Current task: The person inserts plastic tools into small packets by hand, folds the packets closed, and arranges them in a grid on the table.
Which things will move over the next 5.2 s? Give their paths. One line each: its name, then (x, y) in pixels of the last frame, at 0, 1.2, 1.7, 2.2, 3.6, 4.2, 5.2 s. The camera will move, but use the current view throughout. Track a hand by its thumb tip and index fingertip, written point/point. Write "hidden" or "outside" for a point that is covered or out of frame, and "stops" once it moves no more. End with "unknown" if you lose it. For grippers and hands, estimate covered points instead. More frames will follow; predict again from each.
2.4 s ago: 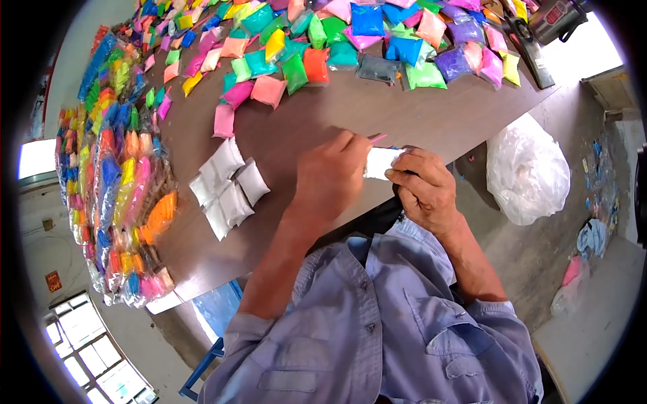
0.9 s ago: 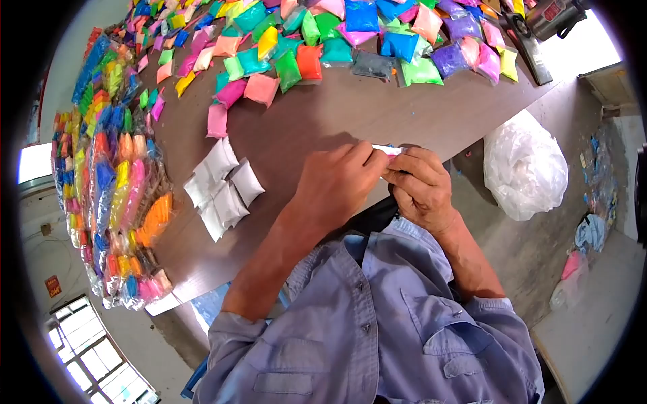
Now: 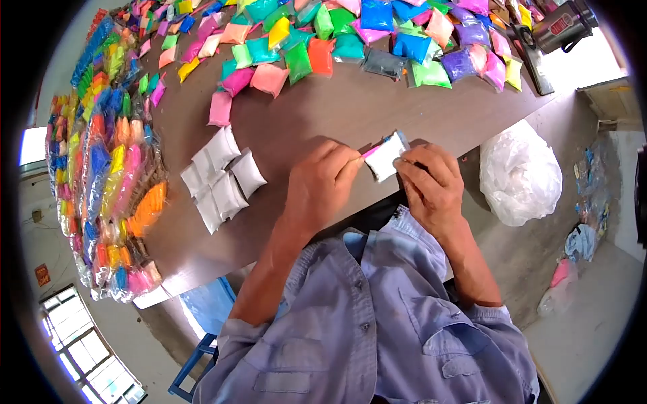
small white packet: (385, 158) (392, 159) (392, 159) (393, 159) (404, 159) (406, 163) (409, 163)
pink plastic tool: (366, 155) (381, 150) (374, 145) (384, 154) (384, 150) (391, 154) (398, 162)
left hand: (356, 161)/(355, 156) (372, 155)/(370, 154) (367, 155)/(363, 156) (381, 163)/(375, 164) (376, 157)/(373, 159) (386, 159)/(381, 167) (394, 163)/(395, 174)
right hand: (403, 174)/(402, 165) (393, 179)/(399, 156) (394, 179)/(399, 159) (401, 175)/(402, 154) (411, 164)/(412, 152) stops

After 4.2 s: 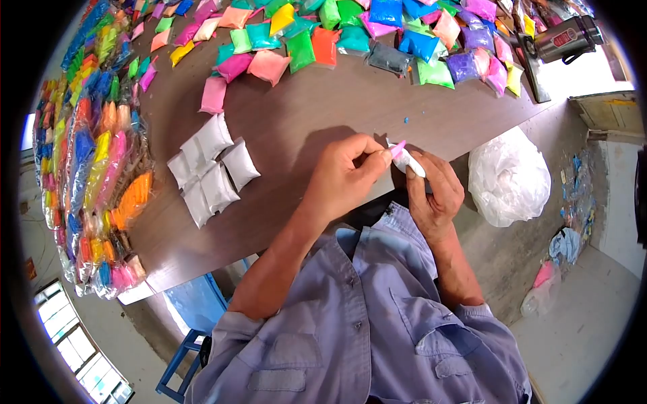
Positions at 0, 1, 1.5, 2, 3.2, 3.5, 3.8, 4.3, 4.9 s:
pink plastic tool: (394, 151) (402, 159) (389, 154) (395, 156) (389, 154) (389, 156) (385, 155) (380, 146) (378, 148)
left hand: (389, 155)/(383, 164) (398, 160)/(397, 171) (381, 161)/(374, 169) (384, 174)/(382, 175) (383, 163)/(376, 166) (382, 163)/(374, 169) (378, 160)/(371, 167) (371, 153)/(365, 161) (369, 167)/(365, 169)
right hand: (412, 168)/(414, 154) (410, 168)/(417, 153) (403, 167)/(411, 155) (401, 168)/(408, 158) stops

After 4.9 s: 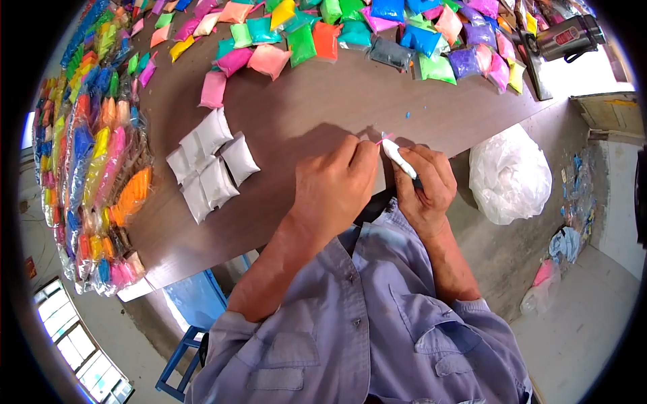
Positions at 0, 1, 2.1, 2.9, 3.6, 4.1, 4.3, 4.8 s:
small white packet: (398, 159) (401, 157) (422, 173) stops
pink plastic tool: (379, 142) (371, 138) (405, 162) (417, 158) (414, 164) (417, 165) (422, 151) (421, 153)
left hand: (370, 162)/(366, 164) (363, 151)/(360, 150) (395, 178)/(390, 182) (401, 171)/(397, 171) (402, 170)/(398, 171) (405, 172)/(402, 173) (409, 162)/(407, 160) (409, 161)/(402, 163)
right hand: (400, 166)/(404, 152) (400, 161)/(405, 150) (421, 169)/(428, 170) stops

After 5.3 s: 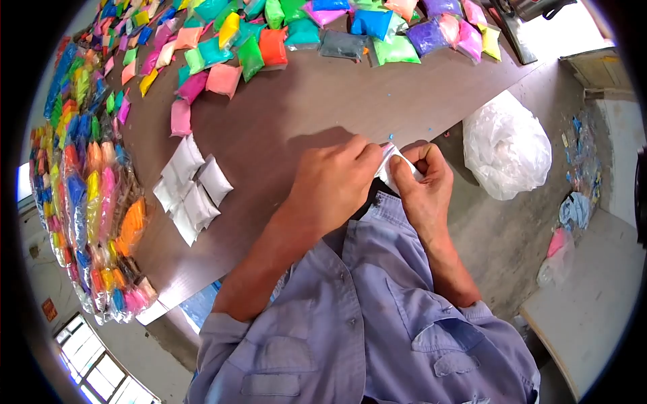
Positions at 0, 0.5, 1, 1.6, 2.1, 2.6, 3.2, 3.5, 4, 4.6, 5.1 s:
small white packet: (395, 167) (393, 166) (395, 166) (394, 167) (397, 168) (394, 166) (392, 167) (413, 181) (396, 186) (397, 193) (390, 180)
pink plastic tool: (383, 145) (378, 143) (379, 150) (379, 158) (390, 149) (380, 132) (371, 142) (367, 163) (374, 176) (361, 171) (367, 175)
left hand: (372, 162)/(372, 160) (366, 160)/(363, 160) (373, 168)/(362, 173) (371, 166)/(360, 165) (380, 154)/(368, 157) (374, 139)/(362, 144) (362, 149)/(354, 150) (358, 171)/(352, 173) (366, 183)/(362, 186) (353, 186)/(350, 188) (363, 188)/(359, 188)
right hand: (396, 159)/(404, 165) (396, 159)/(404, 165) (396, 158)/(405, 165) (396, 159)/(404, 164) (396, 160)/(404, 166) (397, 160)/(405, 166) (396, 160)/(405, 167) (416, 163)/(411, 172) (409, 163)/(380, 171) (393, 175)/(384, 180) (386, 173)/(376, 171)

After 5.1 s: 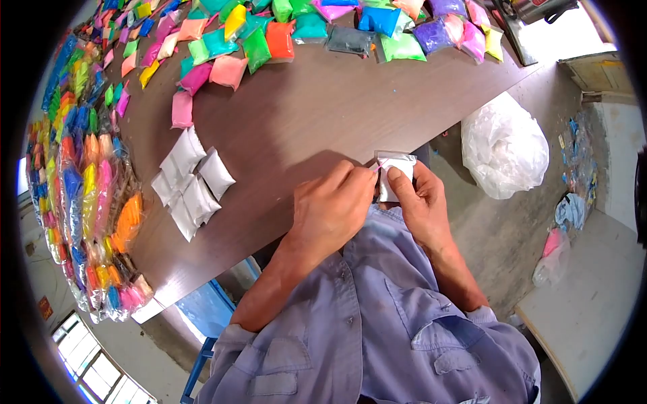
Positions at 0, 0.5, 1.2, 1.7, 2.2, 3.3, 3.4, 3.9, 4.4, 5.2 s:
small white packet: (395, 175) (395, 175) (396, 173) (409, 174) (403, 172) (403, 175) (406, 175) (420, 173) (372, 171) (274, 197)
pink plastic tool: (373, 169) (374, 160) (378, 151) (368, 161) (382, 161) (376, 151) (363, 144) (347, 155) (298, 180) (171, 243)
left hand: (368, 182)/(365, 182) (368, 172)/(364, 174) (369, 164)/(362, 168) (360, 171)/(353, 174) (371, 169)/(373, 163) (365, 164)/(364, 162) (356, 158)/(355, 157) (337, 164)/(332, 163) (284, 197)/(278, 197) (172, 253)/(165, 252)
right hand: (392, 167)/(381, 165) (389, 168)/(383, 171) (390, 169)/(384, 172) (402, 176)/(405, 163) (400, 175)/(400, 161) (394, 174)/(396, 163) (396, 176)/(398, 167) (431, 161)/(414, 161) (395, 152)/(362, 150) (272, 179)/(281, 196)

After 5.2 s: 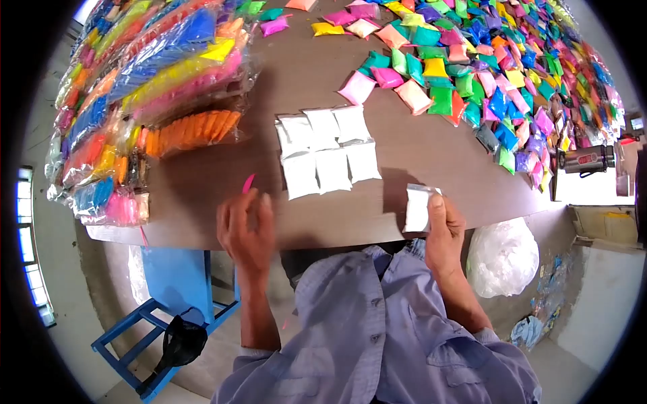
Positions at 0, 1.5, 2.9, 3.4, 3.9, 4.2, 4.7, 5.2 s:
small white packet: (421, 208) (408, 215) (402, 224) (401, 212) (401, 205) (408, 200) (410, 207) (408, 210)
pink plastic tool: (247, 187) (244, 200) stops
left hand: (262, 198)/(255, 191) (402, 204)/(397, 213) (398, 211)/(391, 217) (399, 211)/(394, 211) (395, 216)/(390, 215) (404, 218)/(397, 220) (402, 216)/(390, 223) (404, 213)/(390, 220)
right hand: (436, 195)/(421, 210) (421, 214)/(415, 212) (413, 212)/(410, 209) (414, 209)/(410, 210) (417, 210)/(411, 208) (421, 205)/(411, 197) (414, 211)/(408, 207) (415, 205)/(409, 207)

